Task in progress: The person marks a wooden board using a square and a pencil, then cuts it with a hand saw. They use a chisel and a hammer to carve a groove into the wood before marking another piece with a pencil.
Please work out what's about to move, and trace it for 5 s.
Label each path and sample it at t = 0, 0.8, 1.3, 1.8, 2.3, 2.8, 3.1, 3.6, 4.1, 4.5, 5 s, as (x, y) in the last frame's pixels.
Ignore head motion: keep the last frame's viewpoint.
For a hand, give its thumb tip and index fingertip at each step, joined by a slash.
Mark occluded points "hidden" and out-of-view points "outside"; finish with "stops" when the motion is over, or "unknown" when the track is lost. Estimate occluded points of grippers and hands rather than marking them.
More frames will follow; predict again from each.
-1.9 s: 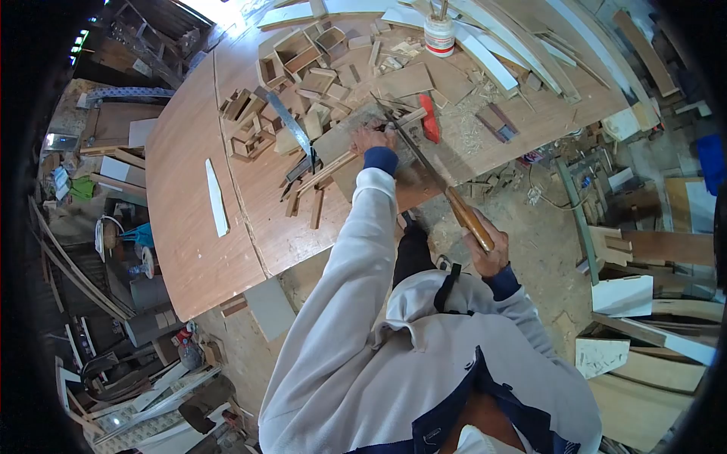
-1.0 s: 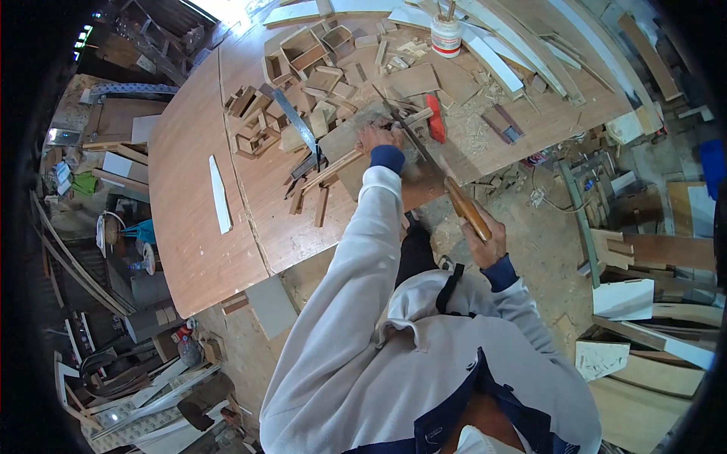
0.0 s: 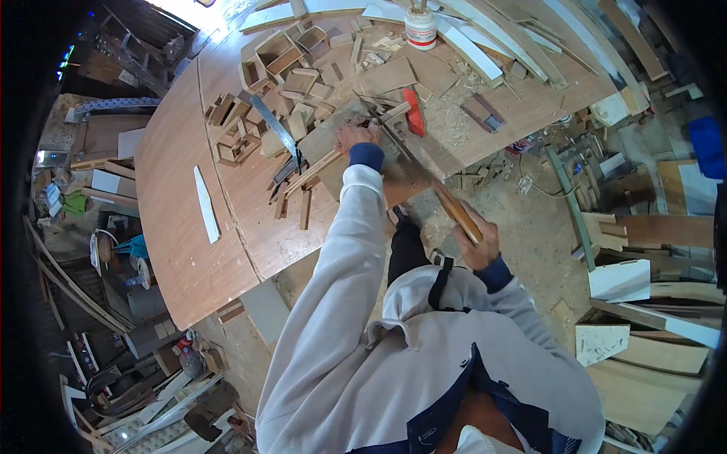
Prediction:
hand saw with wooden handle: (420, 169) (420, 167) (412, 157) (413, 156) (414, 160) (418, 167) (415, 162) (418, 166) (416, 161) (417, 168) (426, 180)
left hand: (375, 123)/(364, 120) (373, 124)/(359, 119) (374, 124)/(360, 119) (377, 125)/(361, 117) (377, 124)/(361, 117) (376, 124)/(365, 120) (376, 123)/(363, 119) (374, 122)/(361, 116) (378, 125)/(361, 117) (377, 138)/(363, 119) (377, 139)/(365, 121)
right hand: (454, 222)/(457, 197) (457, 225)/(462, 198) (452, 217)/(456, 190) (452, 217)/(455, 190) (453, 219)/(455, 195) (458, 226)/(458, 200) (456, 222)/(457, 196) (457, 225)/(458, 198) (452, 220)/(456, 192) (458, 227)/(460, 200) (464, 248)/(468, 218)

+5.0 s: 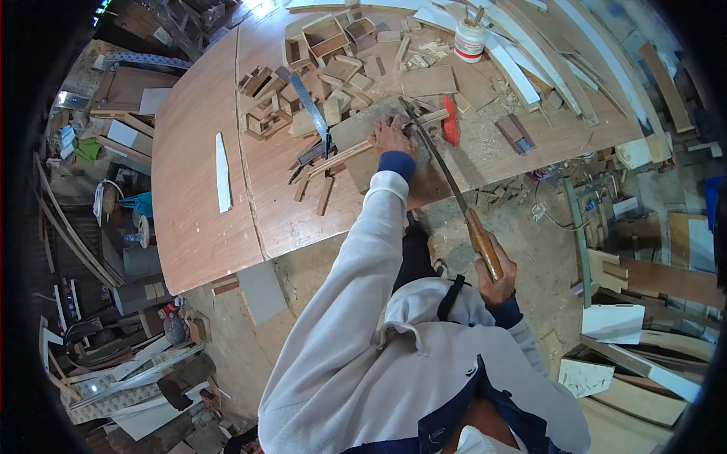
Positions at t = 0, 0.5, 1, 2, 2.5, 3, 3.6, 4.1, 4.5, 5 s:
hand saw with wooden handle: (454, 187) (455, 188) (459, 191) (460, 194) (460, 194) (461, 195) (457, 191) (447, 168) (457, 190) (457, 188)
left hand: (410, 140)/(401, 120) (410, 139)/(402, 121) (409, 138)/(401, 119) (409, 135)/(399, 118) (410, 123)/(401, 118) (412, 121)/(402, 120) (408, 122)/(401, 119) (409, 136)/(396, 119) stops
right hand: (479, 260)/(489, 232) (481, 261)/(489, 234) (484, 261)/(493, 236) (487, 267)/(495, 241) (487, 266)/(497, 242) (487, 268)/(496, 242) (482, 260)/(491, 235) (473, 232)/(483, 205) (482, 257)/(489, 232) (485, 256)/(491, 231)

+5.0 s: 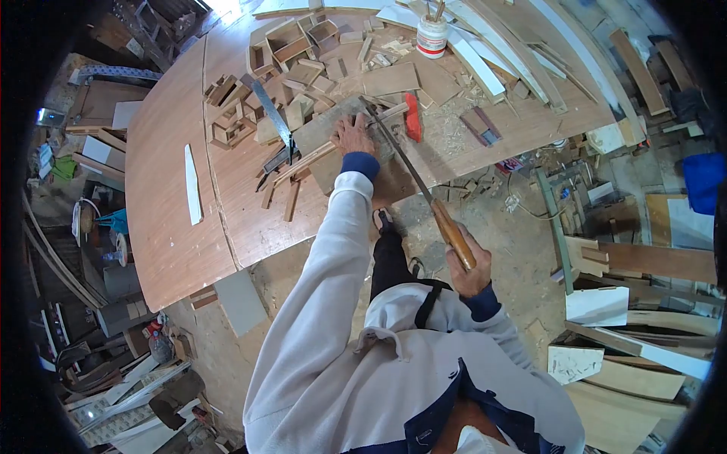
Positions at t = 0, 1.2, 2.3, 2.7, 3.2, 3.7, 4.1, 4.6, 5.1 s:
hand saw with wooden handle: (420, 184) (409, 167) (414, 178) (420, 187) (422, 188) (422, 187) (421, 184) (420, 182) (409, 167)
right hand: (454, 250)/(459, 224) (432, 231)/(438, 201) (442, 241)/(449, 213) (451, 254)/(458, 227) (454, 258)/(461, 228) (453, 256)/(459, 228) (453, 255)/(460, 225) (451, 251)/(458, 223) (440, 230)/(444, 204)

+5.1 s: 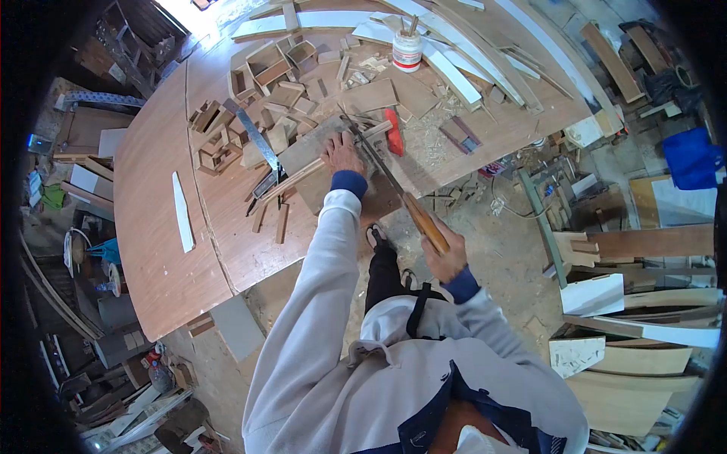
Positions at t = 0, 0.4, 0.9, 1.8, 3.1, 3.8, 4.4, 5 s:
hand saw with wooden handle: (394, 182) (401, 189) (394, 180) (394, 181) (399, 188) stops
right hand: (429, 240)/(430, 214) (434, 249)/(439, 221) (430, 243)/(432, 215) (428, 240)/(430, 215) (432, 246)/(436, 219) (436, 257)/(437, 231) (437, 260)/(442, 232) (435, 253)/(438, 225)

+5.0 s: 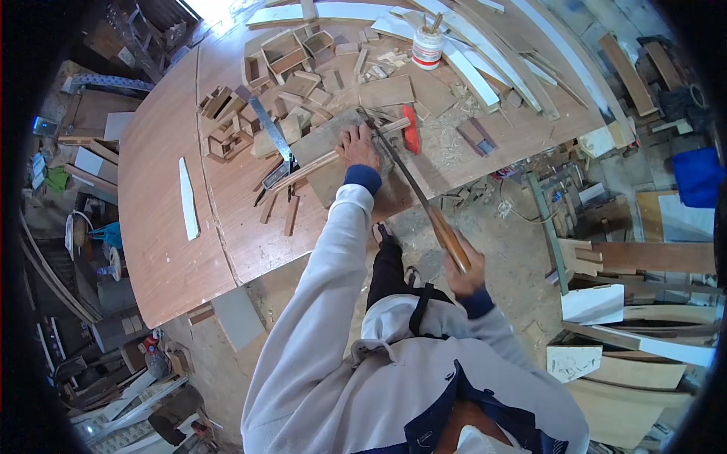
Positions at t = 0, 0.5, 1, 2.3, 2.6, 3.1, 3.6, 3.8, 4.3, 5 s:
hand saw with wooden handle: (417, 190) (410, 181) (411, 180) (413, 181) (411, 181) (407, 175) (414, 182) (426, 199) (419, 189) (423, 200)
right hand: (448, 254)/(453, 226) (444, 247)/(449, 220) (442, 239)/(447, 213) (444, 244)/(445, 216) (444, 243)/(448, 217) (440, 237)/(440, 213) (445, 245)/(451, 218) (458, 268)/(464, 238) (449, 253)/(456, 225) (457, 268)/(459, 242)

